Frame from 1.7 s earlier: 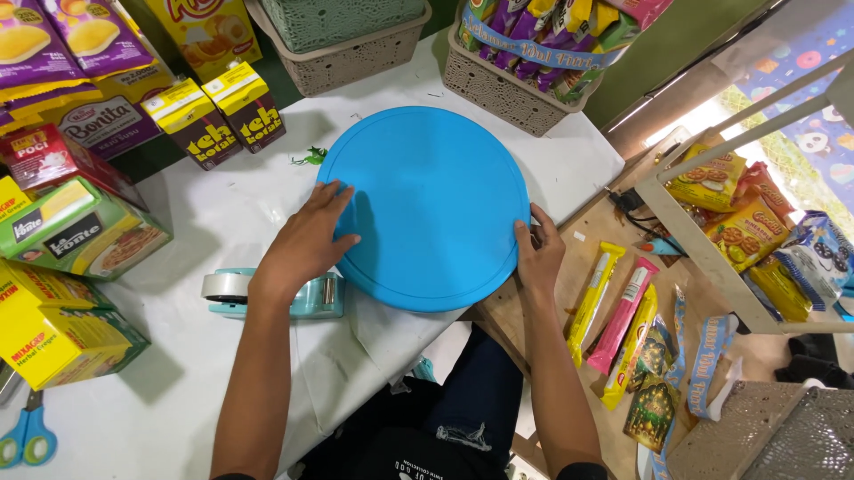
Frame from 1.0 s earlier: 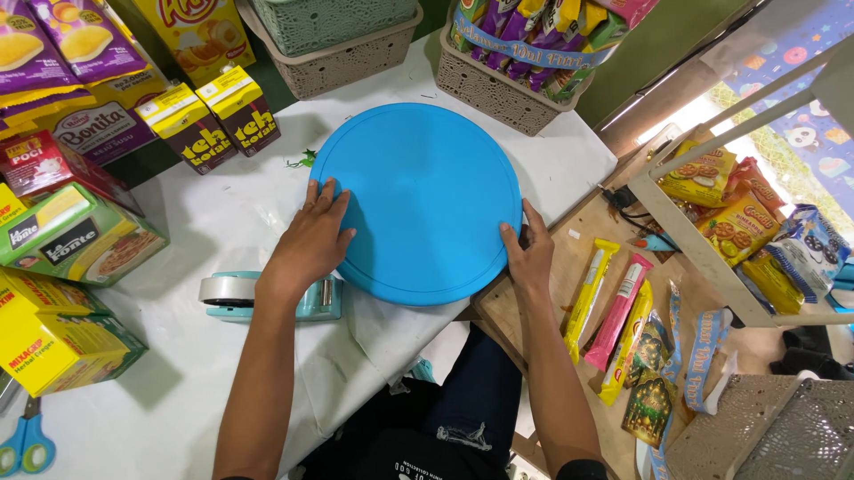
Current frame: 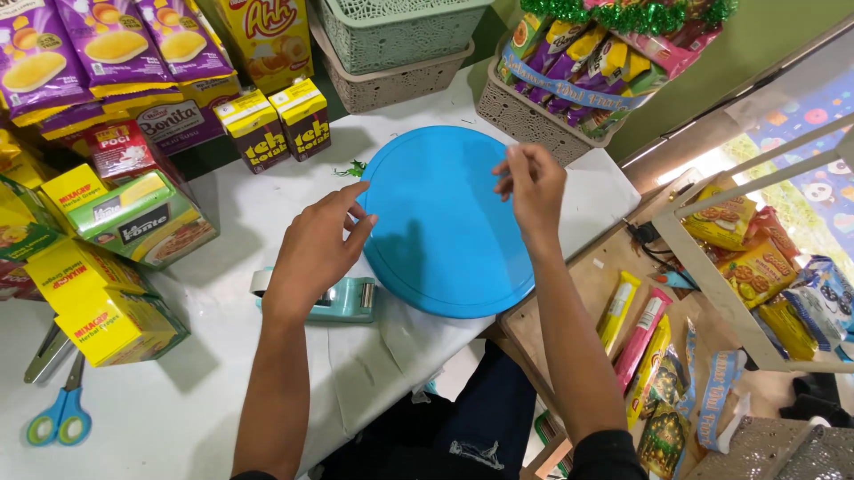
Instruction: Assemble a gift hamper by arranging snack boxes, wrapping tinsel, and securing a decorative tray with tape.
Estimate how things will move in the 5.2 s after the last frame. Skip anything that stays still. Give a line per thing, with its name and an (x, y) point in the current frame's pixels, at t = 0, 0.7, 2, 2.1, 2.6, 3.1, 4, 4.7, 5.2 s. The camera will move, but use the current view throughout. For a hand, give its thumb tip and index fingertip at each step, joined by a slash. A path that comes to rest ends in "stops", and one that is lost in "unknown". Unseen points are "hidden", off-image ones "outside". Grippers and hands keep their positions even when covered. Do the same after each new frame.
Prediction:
green lace-pattern plastic basket: (400, 21) outside outside outside (410, 25) (494, 162) (483, 189) stops
left hand: (371, 219)/(367, 185) (357, 208)/(353, 183) (354, 207)/(348, 178) (352, 205)/(348, 178) (297, 166)/(254, 121) (438, 204)/(397, 150) (397, 173)/(397, 158) (386, 170)/(379, 170) (401, 185)/(381, 175)
right hand: (512, 145)/(504, 155) outside/(465, 13) outside outside (488, 35)/(489, 25) (536, 222)/(566, 204) (605, 253)/(606, 235) (583, 252)/(567, 221) (575, 248)/(557, 221)

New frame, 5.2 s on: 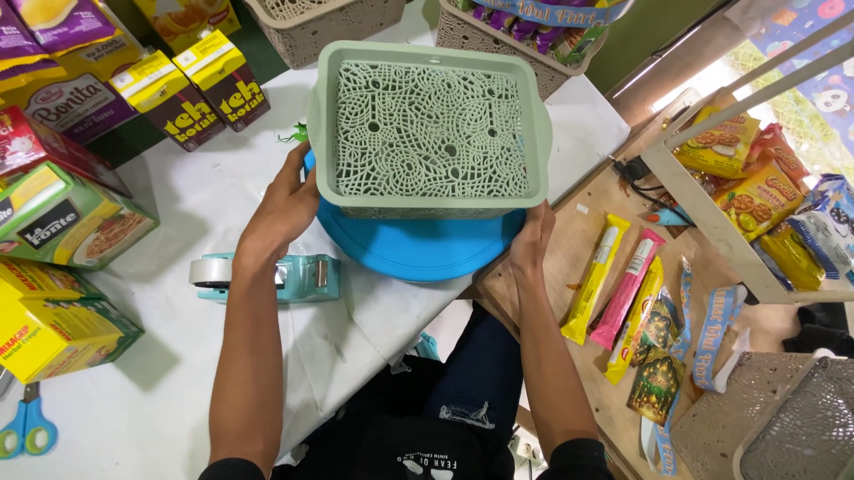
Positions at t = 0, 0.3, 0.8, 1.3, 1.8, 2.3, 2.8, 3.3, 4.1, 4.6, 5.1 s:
left hand: (328, 144)/(313, 134) (327, 148)/(322, 133) (332, 206)/(336, 146) (326, 203)/(336, 150) (349, 227)/(337, 139) (356, 210)/(347, 161) (354, 214)/(344, 175) (355, 212)/(342, 177) (355, 208)/(342, 175) (354, 212)/(341, 168) (355, 209)/(341, 165)
right hand: (549, 195)/(528, 166) (550, 193)/(535, 162) (554, 194)/(535, 167) (553, 199)/(536, 170) (545, 203)/(541, 170) (506, 217)/(513, 183) (522, 218)/(517, 191) (517, 216)/(514, 184) (503, 211)/(514, 181) (504, 213)/(517, 182) (524, 211)/(528, 182)

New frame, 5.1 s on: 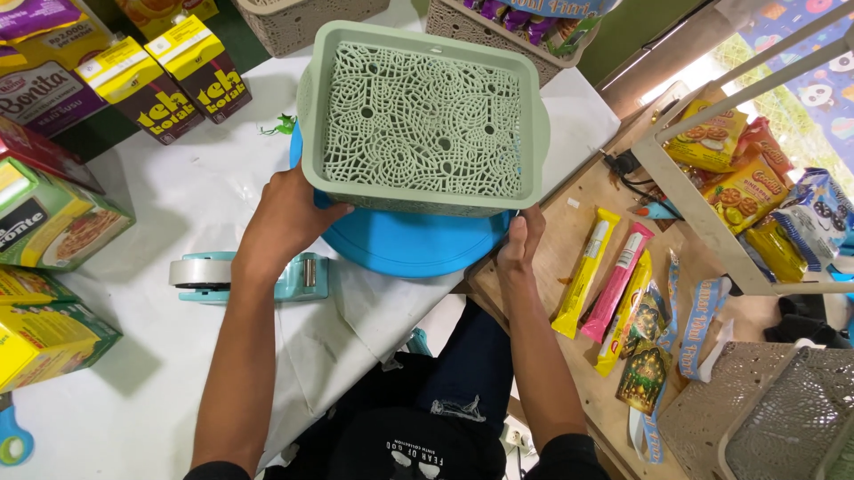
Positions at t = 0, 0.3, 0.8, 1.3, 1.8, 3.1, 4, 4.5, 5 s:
left hand: (342, 206)/(328, 160) (347, 211)/(328, 158) (338, 214)/(314, 125) (272, 197)/(285, 145) (263, 191)/(264, 127) (266, 176)/(279, 121) (275, 152)/(286, 125) (320, 208)/(317, 148) (326, 205)/(318, 156)
right hand: (516, 205)/(519, 176) (528, 211)/(517, 179) (539, 210)/(524, 173) (544, 200)/(529, 172) (565, 201)/(556, 174) (560, 192)/(544, 186) (533, 189)/(530, 167) (520, 192)/(526, 169) (501, 217)/(501, 176)

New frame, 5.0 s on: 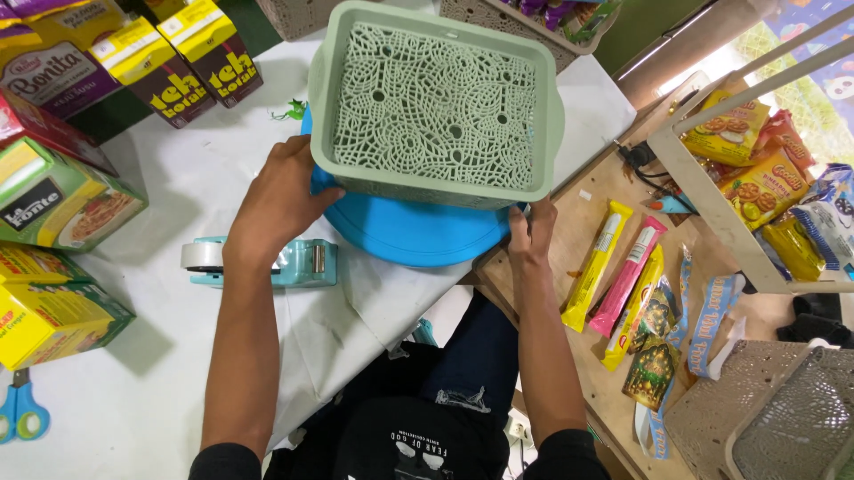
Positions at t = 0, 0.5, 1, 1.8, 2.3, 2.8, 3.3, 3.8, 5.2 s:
left hand: (336, 190)/(328, 140) (345, 197)/(336, 153) (343, 192)/(341, 159) (346, 197)/(335, 154) (345, 197)/(333, 153) (345, 197)/(334, 155) (344, 199)/(333, 152) (344, 203)/(330, 144) (341, 205)/(332, 155)
right hand: (512, 206)/(512, 165) (497, 204)/(511, 171) (495, 204)/(518, 165) (497, 205)/(516, 166) (493, 206)/(512, 168) (495, 206)/(515, 170) (497, 205)/(515, 170) (497, 205)/(519, 167) (527, 202)/(516, 188)

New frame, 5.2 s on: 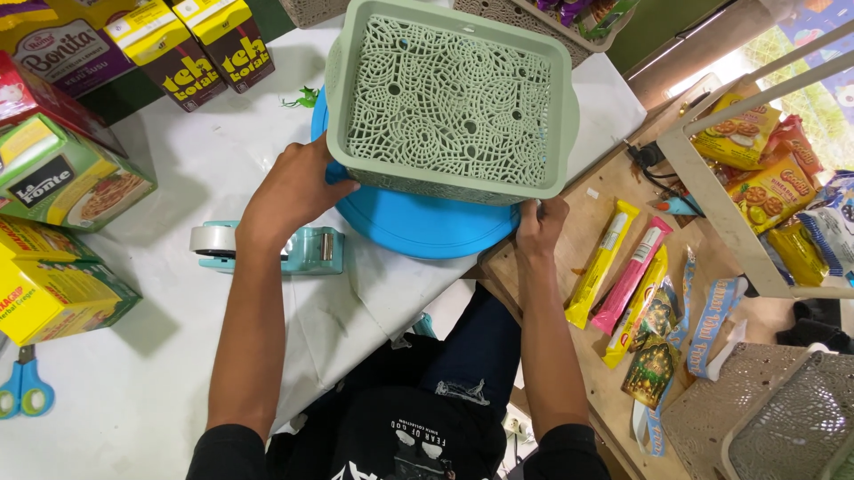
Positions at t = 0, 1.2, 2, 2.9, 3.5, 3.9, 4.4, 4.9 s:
left hand: (350, 192)/(342, 142) (351, 191)/(343, 148) (329, 176)/(325, 121) (273, 152)/(284, 138) (323, 190)/(332, 147) (323, 195)/(329, 147) (230, 146)/(230, 105) (163, 119)/(155, 84)
right hand: (534, 198)/(523, 183) (536, 193)/(526, 183) (537, 192)/(529, 178) (558, 187)/(554, 174) (547, 190)/(538, 178) (541, 192)/(528, 182) (605, 157)/(613, 127) outside

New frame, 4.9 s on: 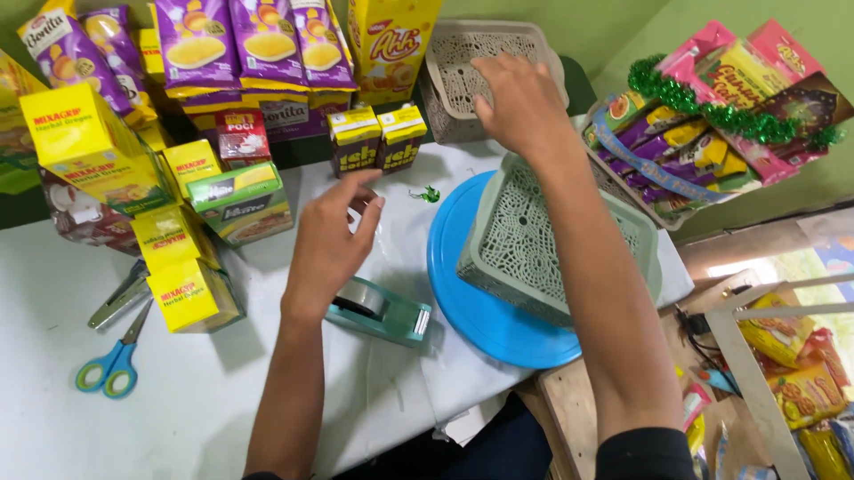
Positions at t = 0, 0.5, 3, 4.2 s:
tall yellow Ahh snack box: (392, 43) (389, 16) (640, 195) (637, 194)
left hand: (380, 199)/(382, 174) (380, 192)/(382, 167) (561, 219)/(588, 159) (551, 220)/(582, 163)
right hand: (476, 98)/(474, 57) (435, 34)/outside unknown

